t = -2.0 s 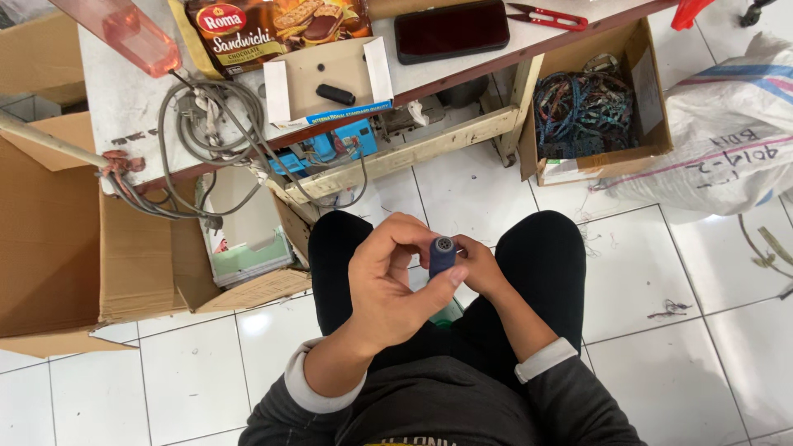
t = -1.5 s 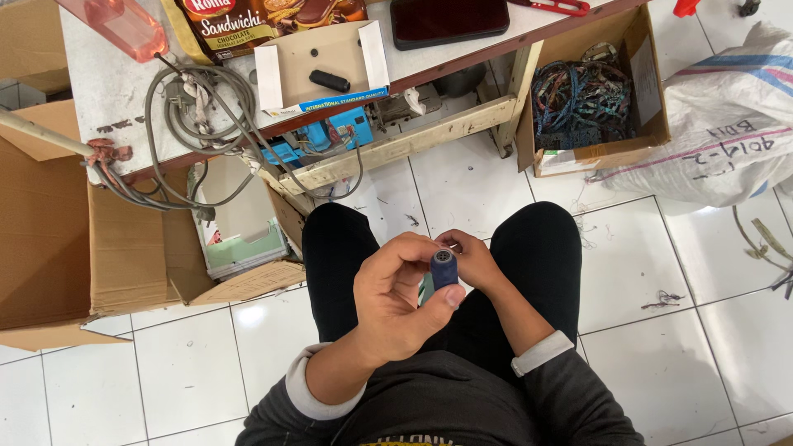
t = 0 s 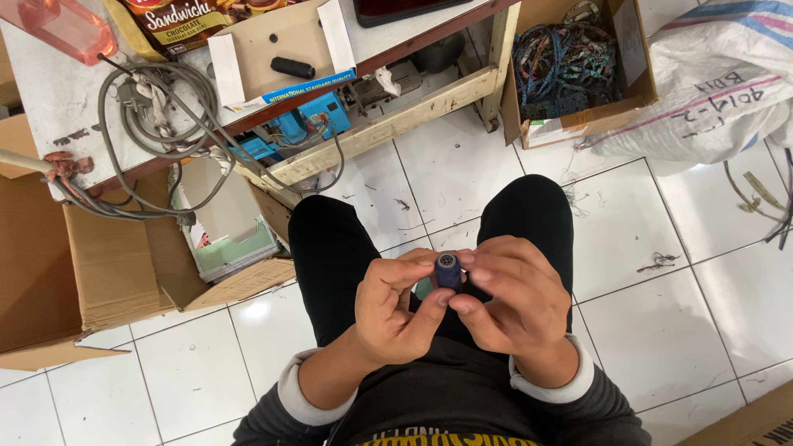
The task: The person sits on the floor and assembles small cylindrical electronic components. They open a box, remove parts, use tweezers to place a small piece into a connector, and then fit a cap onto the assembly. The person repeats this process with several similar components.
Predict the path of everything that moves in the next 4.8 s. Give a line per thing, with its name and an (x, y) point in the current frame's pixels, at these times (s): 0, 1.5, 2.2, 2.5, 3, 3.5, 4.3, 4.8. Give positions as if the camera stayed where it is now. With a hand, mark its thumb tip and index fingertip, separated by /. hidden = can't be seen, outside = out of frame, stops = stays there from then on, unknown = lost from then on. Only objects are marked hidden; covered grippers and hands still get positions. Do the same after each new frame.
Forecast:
navy blue thread spool: (447, 271) (441, 260) (444, 252) (439, 251) (438, 253) (436, 253) (429, 248) (431, 248)
left hand: (451, 294)/(429, 267) (433, 279)/(417, 239) (430, 270)/(414, 240) (428, 267)/(414, 240) (430, 265)/(419, 237) (428, 260)/(419, 232) (420, 246)/(407, 232) (425, 249)/(407, 237)
right hand: (446, 297)/(468, 266) (462, 274)/(469, 248) (443, 269)/(460, 239) (454, 264)/(471, 253) (463, 257)/(469, 249) (456, 259)/(464, 260) (436, 269)/(458, 249) (459, 242)/(465, 243)

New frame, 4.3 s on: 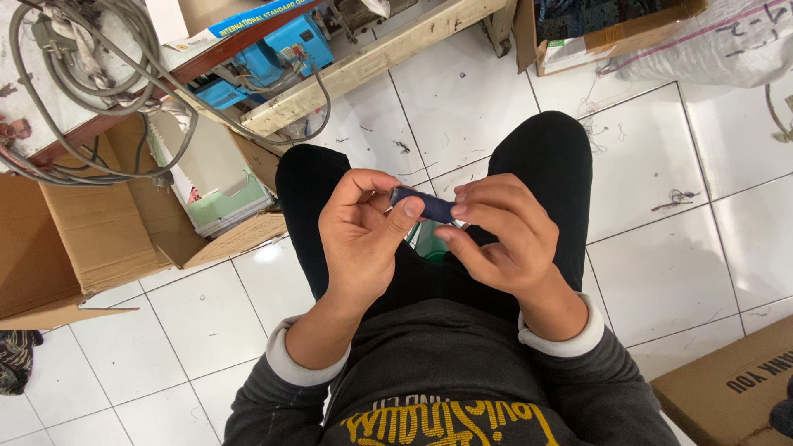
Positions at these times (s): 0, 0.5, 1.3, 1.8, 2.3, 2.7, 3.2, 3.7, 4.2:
navy blue thread spool: (425, 206) (428, 205) (429, 203) (426, 195) (426, 189) (430, 189) (422, 188) (430, 189) (418, 193)
left hand: (415, 203)/(399, 188) (421, 207)/(400, 192) (431, 214)/(412, 194) (423, 214)/(406, 194) (419, 202)/(408, 190) (431, 203)/(418, 197) (432, 181)/(428, 170) (443, 174)/(437, 170) (429, 171)/(419, 171)
right hand: (434, 230)/(460, 207) (462, 197)/(469, 198) (459, 194)/(461, 197) (498, 168)/(494, 171) (506, 173)/(498, 175) (473, 174)/(478, 147) (414, 179)/(419, 175) (416, 165)/(423, 171) (397, 168)/(406, 185)

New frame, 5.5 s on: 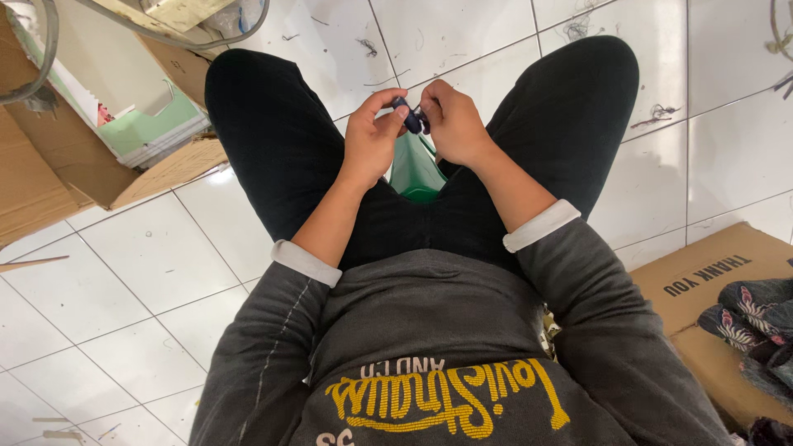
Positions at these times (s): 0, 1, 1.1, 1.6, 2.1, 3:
navy blue thread spool: (408, 115) (387, 105) (379, 107) (406, 124) (392, 124) (405, 114)
left hand: (425, 72)/(427, 49) (402, 60)/(397, 31) (394, 55)/(387, 35) (431, 79)/(430, 57) (408, 64)/(411, 59) (427, 76)/(422, 50)
right hand: (404, 81)/(405, 90) (388, 74)/(390, 80) (394, 50)/(395, 62) (385, 93)/(388, 93) (374, 110)/(364, 100) (382, 94)/(382, 87)

